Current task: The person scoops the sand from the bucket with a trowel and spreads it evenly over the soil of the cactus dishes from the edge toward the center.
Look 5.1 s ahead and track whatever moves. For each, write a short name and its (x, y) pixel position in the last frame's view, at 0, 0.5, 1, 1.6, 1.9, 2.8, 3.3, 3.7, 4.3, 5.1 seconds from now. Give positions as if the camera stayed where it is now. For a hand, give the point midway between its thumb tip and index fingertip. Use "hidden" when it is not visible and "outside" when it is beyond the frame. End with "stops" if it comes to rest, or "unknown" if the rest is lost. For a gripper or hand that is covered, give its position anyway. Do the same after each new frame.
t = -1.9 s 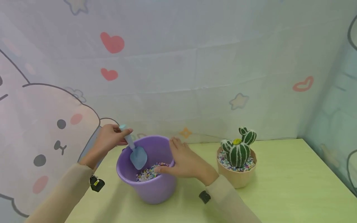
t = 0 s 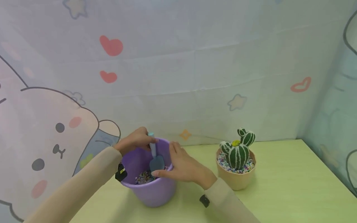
light blue plastic trowel: (155, 155) (156, 157) (158, 158) (158, 157) (161, 158) (161, 159) (160, 159) (156, 159) (152, 155) (148, 148)
left hand: (154, 140) (156, 144) (159, 144) (157, 144) (160, 145) (161, 145) (160, 144) (155, 142) (148, 137) (138, 131)

